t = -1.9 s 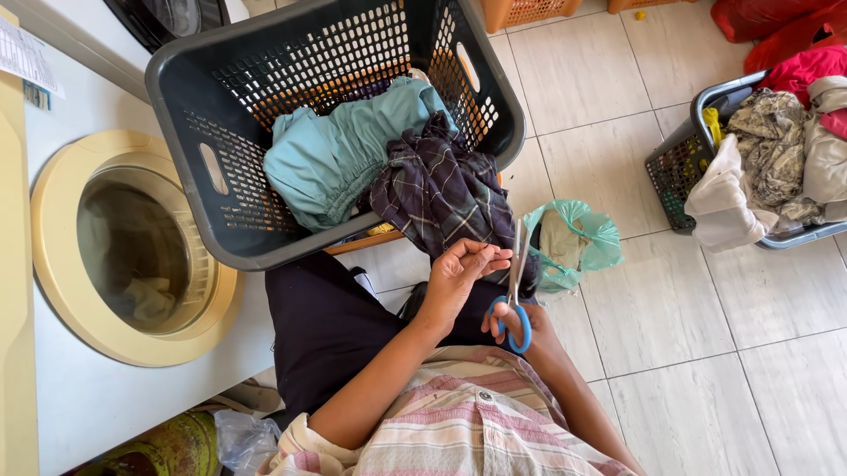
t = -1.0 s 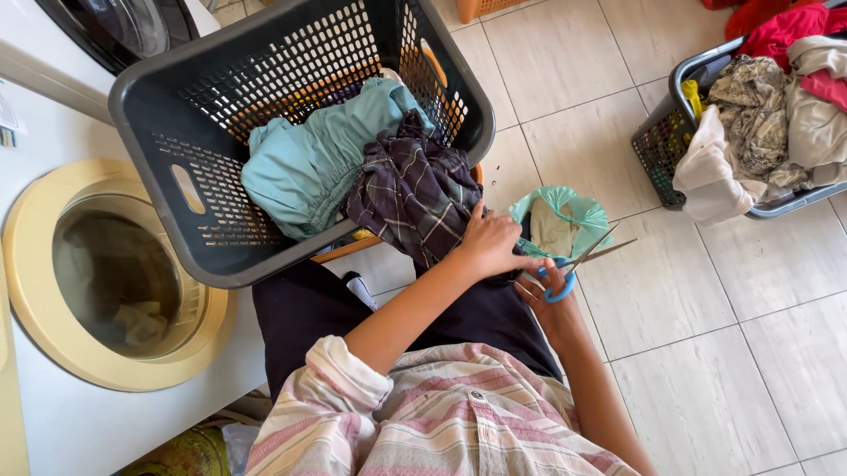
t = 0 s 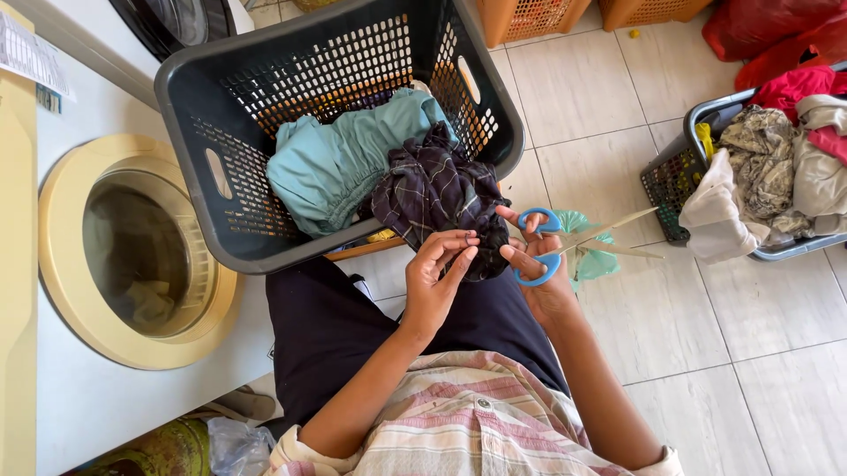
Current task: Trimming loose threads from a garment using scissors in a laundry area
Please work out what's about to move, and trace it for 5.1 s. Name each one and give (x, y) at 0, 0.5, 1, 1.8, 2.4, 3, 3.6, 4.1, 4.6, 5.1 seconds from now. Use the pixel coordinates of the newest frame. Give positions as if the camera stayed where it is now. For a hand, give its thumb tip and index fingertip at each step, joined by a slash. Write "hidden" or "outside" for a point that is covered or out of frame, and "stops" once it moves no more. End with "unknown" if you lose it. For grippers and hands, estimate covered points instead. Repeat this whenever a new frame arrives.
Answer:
blue-handled scissors: (572, 241) (573, 245) (577, 249) (583, 248) (585, 249) (580, 252) (587, 260) (609, 285) (513, 332) (503, 311)
left hand: (476, 249)/(479, 242) (456, 245)/(458, 242) (464, 253)/(461, 250) (480, 260)/(480, 260) (476, 259)/(476, 257) (486, 261)/(480, 246) (481, 269)/(481, 264) (481, 269)/(482, 267) (478, 266)/(479, 266) (488, 274)/(487, 275)
right hand: (503, 247)/(531, 231) (511, 246)/(543, 235) (514, 254)/(543, 239) (520, 253)/(550, 236) (523, 253)/(552, 237) (516, 259)/(545, 240) (528, 261)/(555, 249) (557, 274)/(566, 268) (499, 353)/(514, 372) (487, 328)/(485, 348)

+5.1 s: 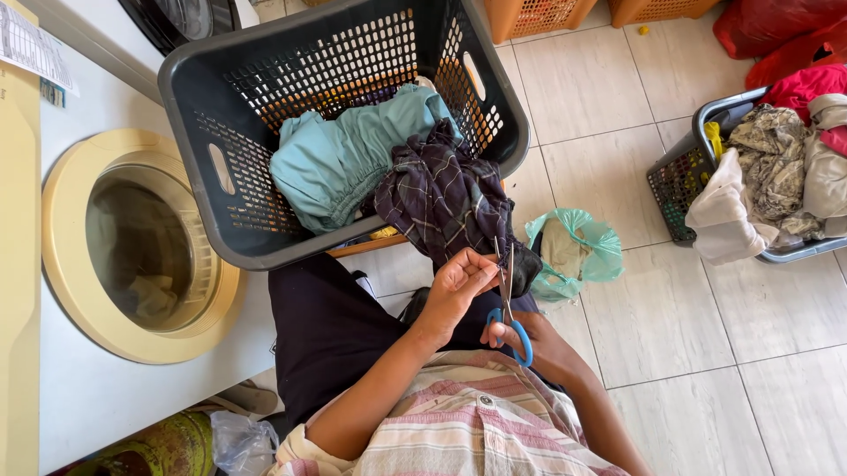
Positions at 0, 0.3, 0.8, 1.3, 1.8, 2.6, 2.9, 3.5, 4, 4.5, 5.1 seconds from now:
blue-handled scissors: (507, 309) (507, 299) (507, 293) (535, 306) (607, 285) (599, 261) (590, 256) (590, 262) (562, 317) (521, 321) (521, 294)
left hand: (492, 272)/(491, 273) (494, 274)/(493, 272) (494, 272)/(494, 272) (487, 268)/(488, 267) (541, 204)/(525, 206) (521, 240)/(528, 237) (522, 251)/(518, 251) (506, 253)/(509, 254) (505, 253)/(500, 251) (502, 250)/(500, 249) (512, 257)/(509, 256)
right hand: (491, 326)/(488, 346) (492, 312)/(490, 340) (493, 309)/(495, 341) (523, 323)/(500, 323) (571, 274)/(573, 277) (552, 263)/(580, 253) (539, 263)/(572, 249) (543, 265)/(574, 254) (539, 338)/(524, 326) (503, 339)/(504, 354) (505, 309)/(514, 341)

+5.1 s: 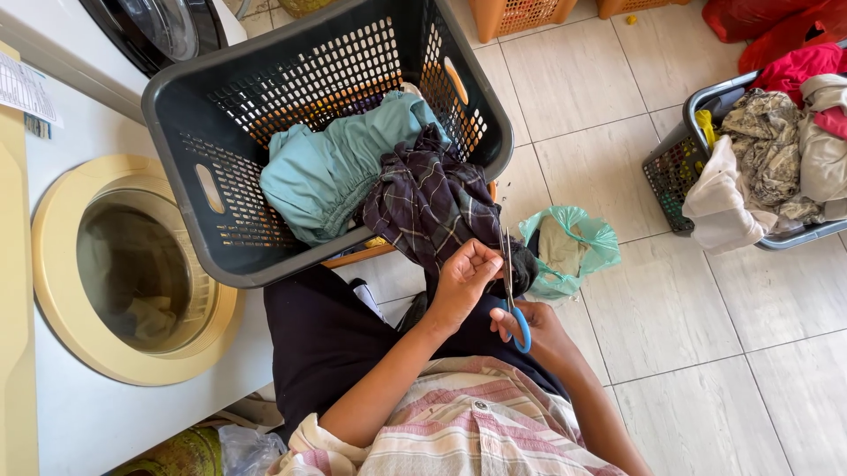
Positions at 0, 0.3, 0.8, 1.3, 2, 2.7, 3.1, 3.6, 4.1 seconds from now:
blue-handled scissors: (510, 299) (509, 293) (589, 286) (580, 273) (558, 235) (571, 163) (557, 219) (560, 249) (575, 253)
dark plaid garment: (435, 208) (435, 208) (433, 206) (433, 206) (432, 205) (424, 194) (424, 199) (427, 205) (425, 207)
left hand: (499, 262)/(497, 261) (503, 260)/(502, 261) (530, 214)/(518, 213) (525, 229)/(526, 218) (478, 244)/(476, 242) (452, 217)/(448, 199) (450, 250)/(443, 247) (462, 258)/(463, 263) (460, 258)/(449, 231)
right hand: (495, 314)/(505, 346) (493, 310)/(507, 344) (573, 285)/(546, 307) (543, 277)/(550, 276) (501, 241)/(522, 218) (499, 172)/(532, 151) (493, 227)/(519, 207) (497, 254)/(527, 237) (508, 254)/(539, 236)

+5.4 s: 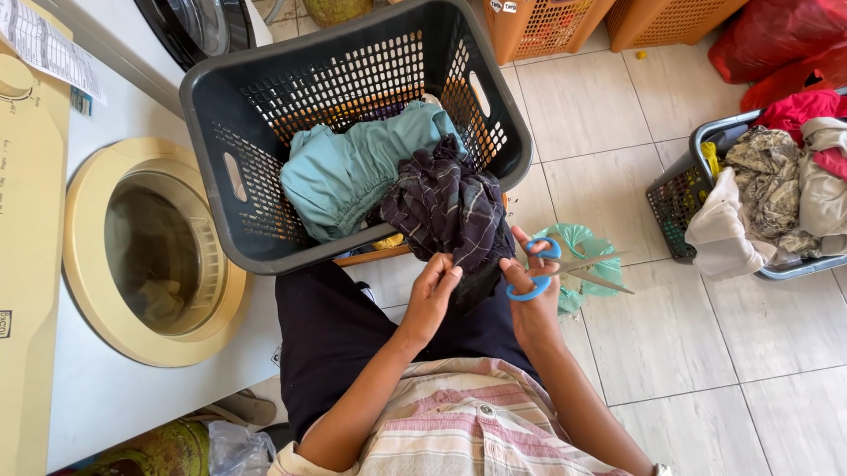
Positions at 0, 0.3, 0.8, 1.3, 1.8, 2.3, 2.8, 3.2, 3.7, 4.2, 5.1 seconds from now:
blue-handled scissors: (561, 267) (556, 285) (548, 288) (549, 255) (574, 290) (575, 284) (571, 286) (573, 278) (566, 279) (573, 266) (581, 254)
left hand: (460, 273)/(453, 288) (457, 270)/(443, 259) (486, 266)/(487, 261) (476, 278)/(480, 260) (505, 307)/(489, 279) (483, 277)/(479, 267) (487, 269)/(487, 270) (471, 269)/(483, 261) (498, 258)/(493, 256) (497, 249)/(496, 247) (473, 252)/(469, 250)
right hand: (502, 261)/(536, 252) (499, 283)/(535, 273) (494, 280)/(524, 272) (496, 253)/(526, 245) (509, 278)/(547, 272) (515, 274)/(550, 267) (513, 278)/(545, 269) (516, 273)/(546, 260) (511, 277)/(539, 263) (518, 263)/(545, 253) (517, 246)/(551, 236)

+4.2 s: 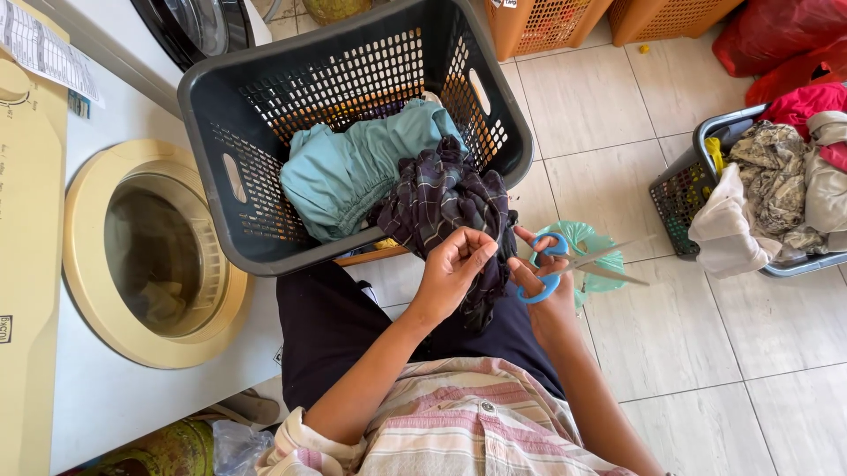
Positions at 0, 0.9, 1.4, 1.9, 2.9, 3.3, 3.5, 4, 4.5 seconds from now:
blue-handled scissors: (569, 264) (576, 253) (575, 247) (562, 277) (564, 280) (595, 297) (535, 338) (515, 342) (508, 320)
left hand: (493, 248)/(492, 247) (468, 252)/(465, 250) (478, 262)/(479, 258) (477, 268)/(479, 264) (473, 273)/(474, 273) (473, 271)/(473, 268) (475, 271)/(474, 272) (487, 272)/(487, 272) (496, 282)/(495, 280)
right hand: (515, 262)/(541, 252) (513, 245)/(546, 235) (515, 238)/(548, 229) (506, 276)/(539, 264) (514, 277)/(546, 264) (545, 296)/(549, 280) (518, 354)/(506, 367) (501, 351)/(513, 390) (494, 323)/(495, 363)

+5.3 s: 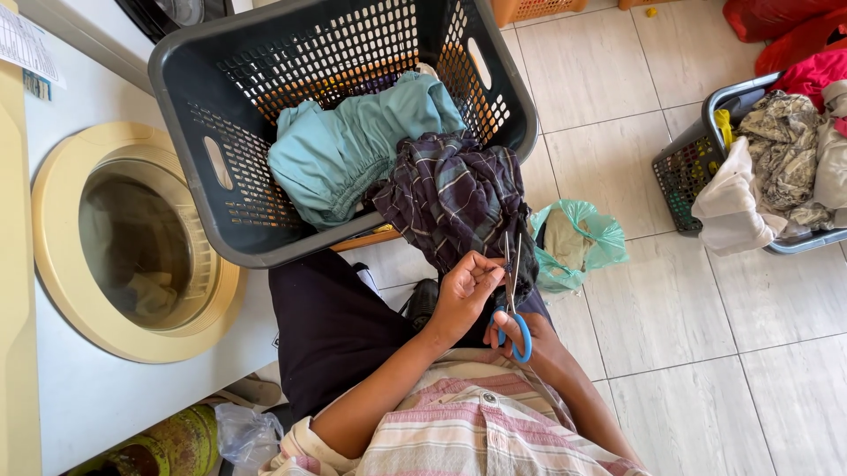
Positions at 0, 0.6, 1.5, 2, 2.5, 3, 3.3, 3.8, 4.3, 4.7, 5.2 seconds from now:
blue-handled scissors: (511, 308) (511, 306) (589, 297) (591, 270) (592, 261) (593, 256) (582, 264) (571, 253) (557, 246) (581, 289) (527, 345)
left hand: (499, 272)/(498, 271) (498, 273)/(499, 272) (560, 214)/(563, 145) (525, 283)/(519, 270) (522, 280)/(508, 271) (498, 266)/(497, 263) (497, 271)/(498, 265) (491, 278)/(489, 270) (477, 267)/(478, 267) (481, 261)/(483, 265) (486, 263)/(491, 267)
right hand: (497, 313)/(492, 348) (496, 312)/(498, 352) (574, 297)/(543, 318) (547, 267)/(557, 263) (531, 256)/(562, 243) (530, 253)/(562, 238) (518, 261)/(554, 242) (507, 256)/(542, 232) (503, 256)/(530, 231) (530, 301)/(538, 290) (517, 354)/(519, 394)

